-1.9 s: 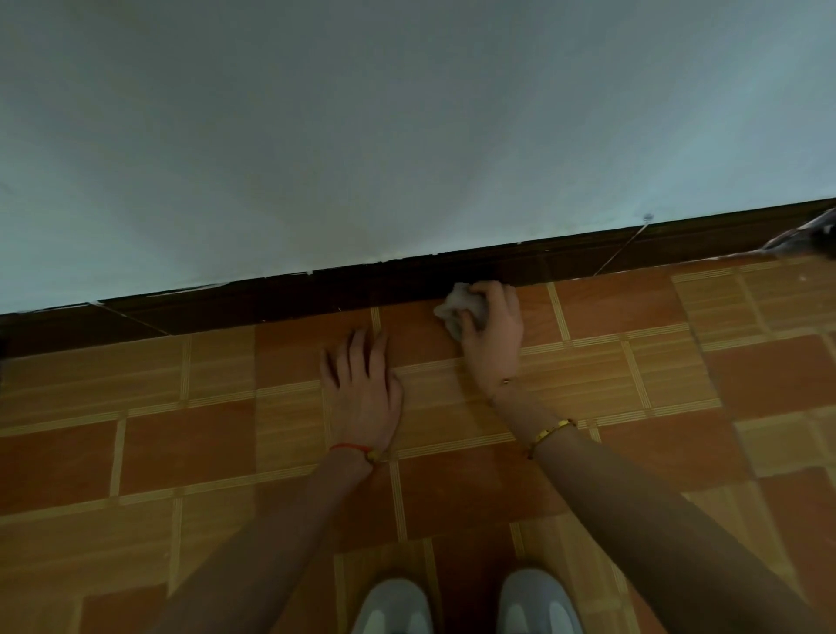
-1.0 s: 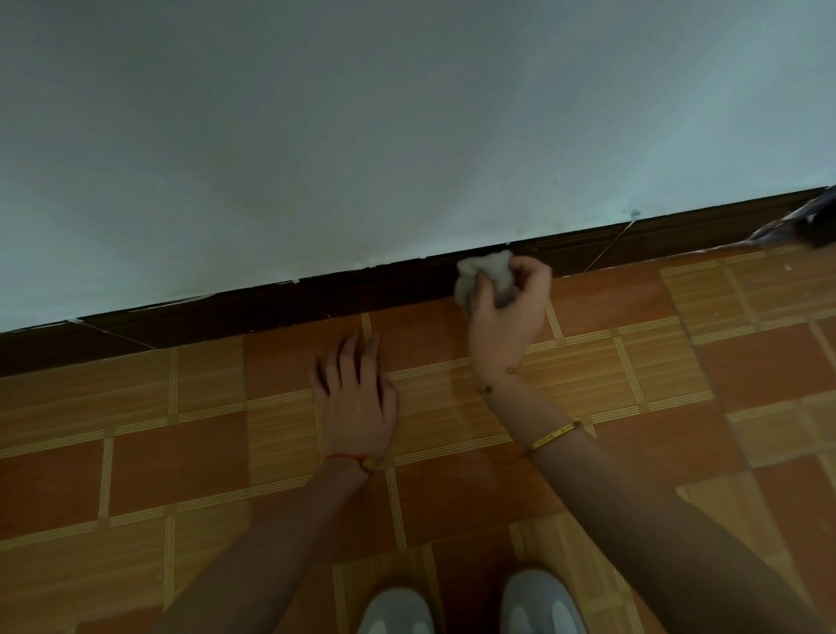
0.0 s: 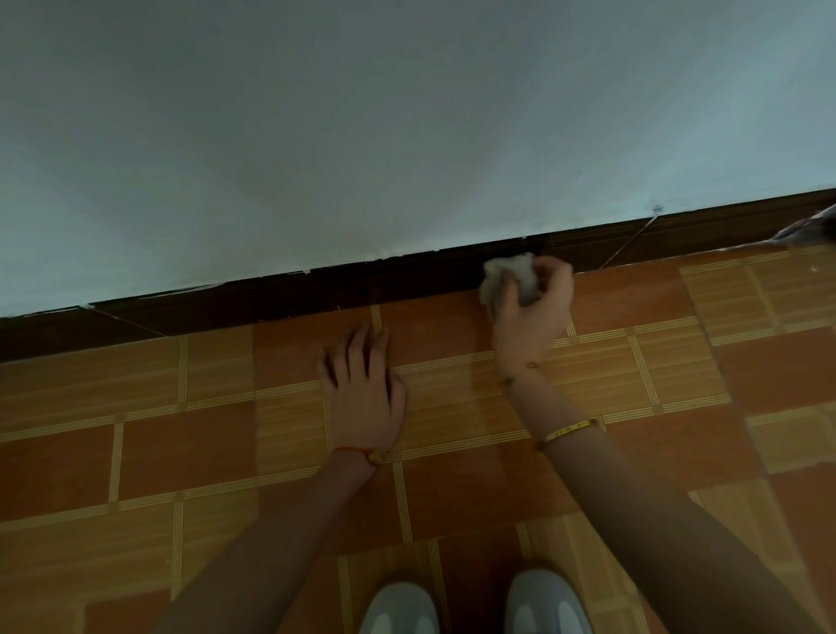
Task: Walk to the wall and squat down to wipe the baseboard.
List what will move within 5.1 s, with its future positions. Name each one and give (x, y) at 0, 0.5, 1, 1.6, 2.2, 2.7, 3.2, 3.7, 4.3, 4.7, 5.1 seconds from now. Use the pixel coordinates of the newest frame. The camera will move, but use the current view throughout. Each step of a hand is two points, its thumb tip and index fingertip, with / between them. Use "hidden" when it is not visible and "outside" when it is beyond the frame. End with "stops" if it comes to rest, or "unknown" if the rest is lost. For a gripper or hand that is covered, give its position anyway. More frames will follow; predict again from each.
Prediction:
crumpled gray cloth: (508, 281) (471, 305) (447, 314) (443, 313) (492, 308) (582, 286) (547, 299) (518, 275) (548, 266) (638, 244) (563, 259)
left hand: (389, 369)/(378, 334) (389, 370)/(378, 333) (388, 370)/(378, 333) (390, 371)/(378, 334) (447, 361)/(439, 325) (466, 359)/(458, 327) (467, 358)/(460, 325) (467, 359)/(459, 323) (471, 366)/(460, 325) stops
right hand: (508, 274)/(528, 264) (475, 306)/(485, 287) (453, 317)/(456, 294) (451, 319)/(453, 294) (500, 314)/(506, 291) (596, 291)/(610, 275) (556, 302)/(563, 280) (518, 274)/(541, 253) (547, 266)/(570, 248) (643, 236)/(665, 230) (563, 262)/(587, 243)

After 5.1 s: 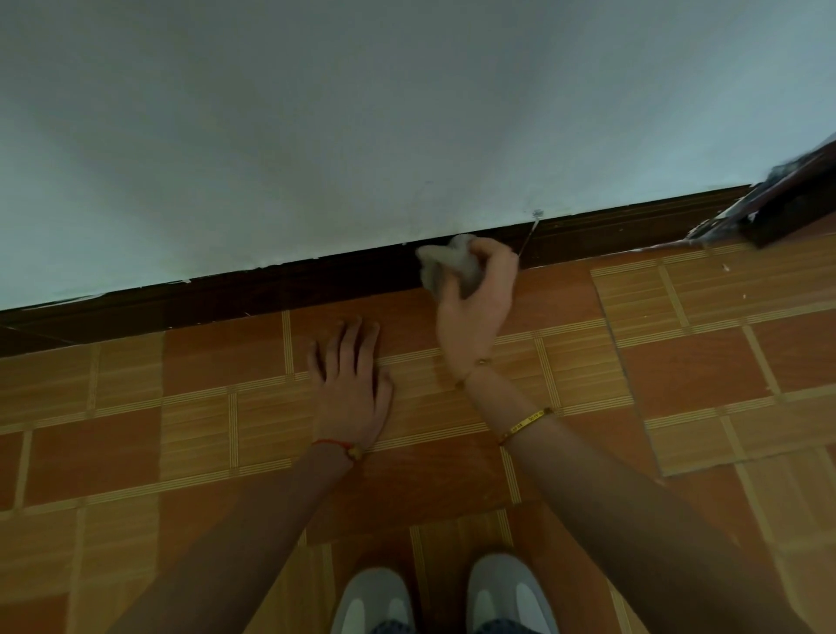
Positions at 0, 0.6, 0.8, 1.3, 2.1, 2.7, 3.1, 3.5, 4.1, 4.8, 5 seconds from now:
crumpled gray cloth: (449, 263) (437, 287) (506, 263) (500, 251) (525, 245) (520, 274) (463, 295) (484, 291) (554, 281) (563, 275) (537, 282)
left hand: (382, 368)/(371, 328) (381, 369)/(370, 328) (381, 371)/(371, 328) (382, 369)/(371, 328) (381, 369)/(370, 329) (381, 370)/(370, 329) (381, 370)/(370, 327) (380, 369)/(370, 331) (438, 350)/(429, 316) stops
right hand: (451, 266)/(470, 246) (447, 295)/(457, 272) (510, 269)/(528, 251) (500, 253)/(520, 237) (521, 249)/(546, 228) (523, 277)/(542, 259) (467, 299)/(471, 273) (489, 295)/(499, 276) (564, 284)/(578, 266) (570, 280)/(586, 263) (542, 287)/(553, 268)

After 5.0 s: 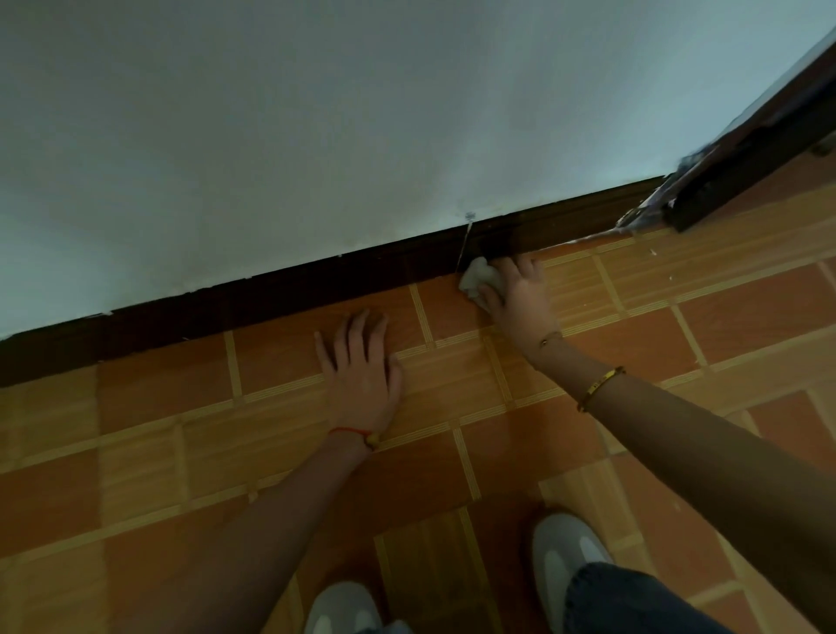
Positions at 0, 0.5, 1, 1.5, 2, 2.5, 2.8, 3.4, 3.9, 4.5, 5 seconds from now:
crumpled gray cloth: (481, 280) (478, 282) (558, 257) (505, 283) (514, 246) (564, 226) (531, 238) (509, 240) (600, 219) (653, 204) (574, 244)
left hand: (390, 356)/(378, 323) (389, 360)/(377, 324) (410, 374)/(399, 339) (457, 340)/(445, 305) stops
right hand: (486, 284)/(495, 264) (485, 288)/(491, 263) (563, 260)/(576, 241) (510, 283)/(513, 261) (515, 247)/(534, 230) (556, 231)/(581, 205) (534, 240)/(552, 217) (510, 246)/(526, 223) (600, 222)/(624, 202) (657, 217)/(679, 196) (581, 246)/(595, 226)

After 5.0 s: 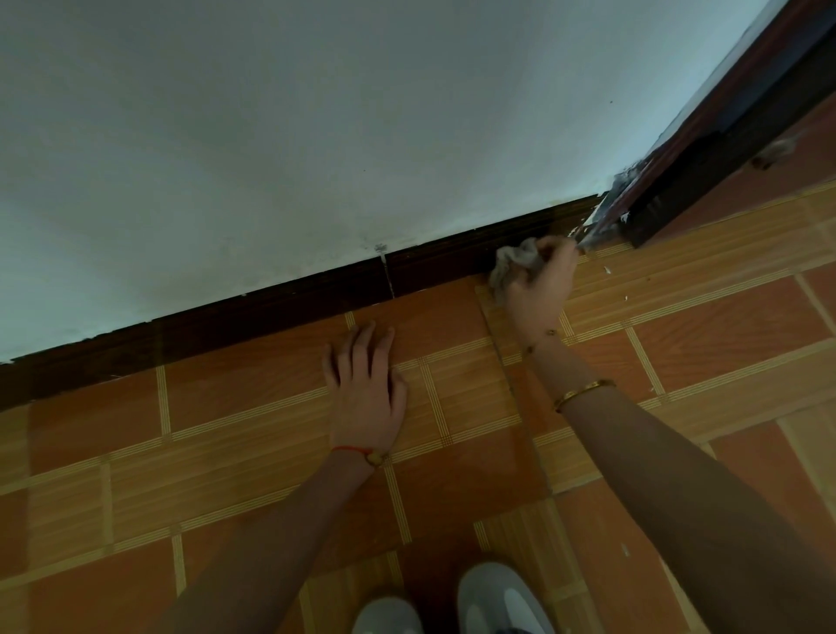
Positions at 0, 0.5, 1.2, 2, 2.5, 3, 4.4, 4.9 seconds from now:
crumpled gray cloth: (516, 264) (532, 257) (526, 267) (516, 272) (545, 265) (394, 315) (399, 283) (485, 255)
left hand: (393, 370)/(386, 333) (393, 369)/(385, 334) (393, 370)/(385, 333) (394, 370)/(385, 333) (392, 369)/(386, 333) (332, 394)/(318, 361) stops
right hand: (524, 266)/(537, 245) (539, 266)/(555, 243) (526, 271)/(545, 251) (520, 279)/(534, 261) (555, 267)/(573, 247) (400, 323)/(405, 302) (392, 274)/(416, 265) (483, 248)/(504, 237)

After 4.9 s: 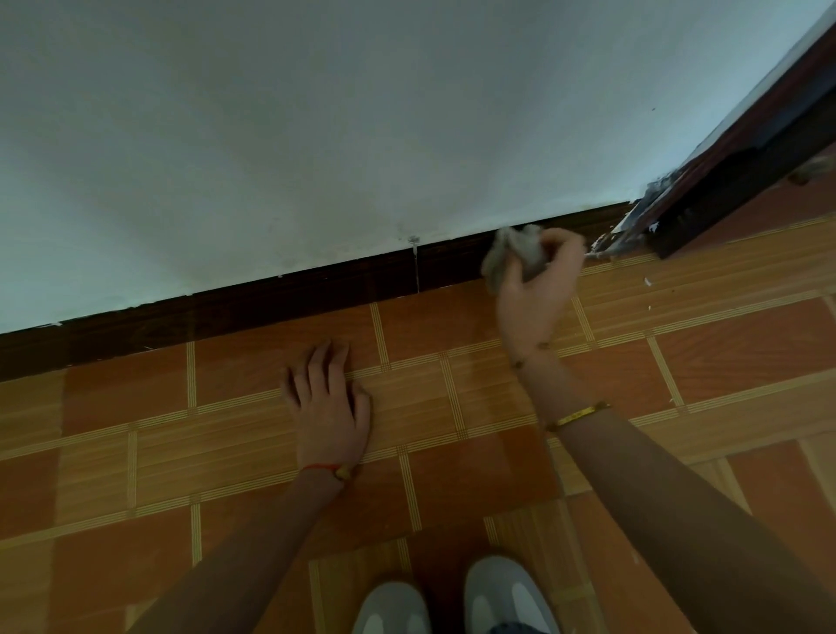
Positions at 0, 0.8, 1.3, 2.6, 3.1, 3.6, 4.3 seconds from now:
crumpled gray cloth: (513, 255) (543, 263) (446, 281) (337, 294) (421, 300) (428, 305) (409, 308)
left hand: (355, 383)/(341, 350) (354, 384)/(341, 350) (355, 384)/(341, 350) (299, 407)/(290, 373) stops
right hand: (512, 248)/(533, 238) (547, 265)/(564, 246) (447, 280)/(463, 263) (338, 299)/(346, 282) (418, 305)/(432, 284) (434, 310)/(442, 290) (415, 313)/(422, 290)

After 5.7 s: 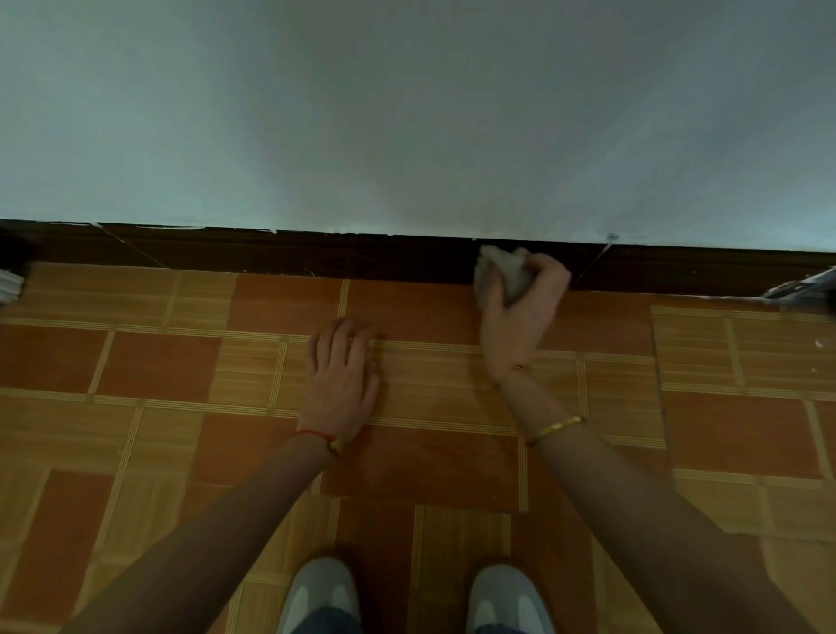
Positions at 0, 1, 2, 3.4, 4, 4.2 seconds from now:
crumpled gray cloth: (502, 272) (425, 264) (503, 269) (451, 294) (540, 303) (480, 306)
left hand: (370, 366)/(370, 332) (339, 369)/(336, 336) (337, 370)/(336, 335) (336, 371)/(337, 336) (336, 370)/(336, 337) (359, 365)/(360, 332)
right hand: (501, 271)/(525, 260) (428, 264)/(445, 251) (503, 272)/(521, 260) (451, 299)/(463, 278) (545, 311)/(562, 292) (489, 316)/(495, 290)

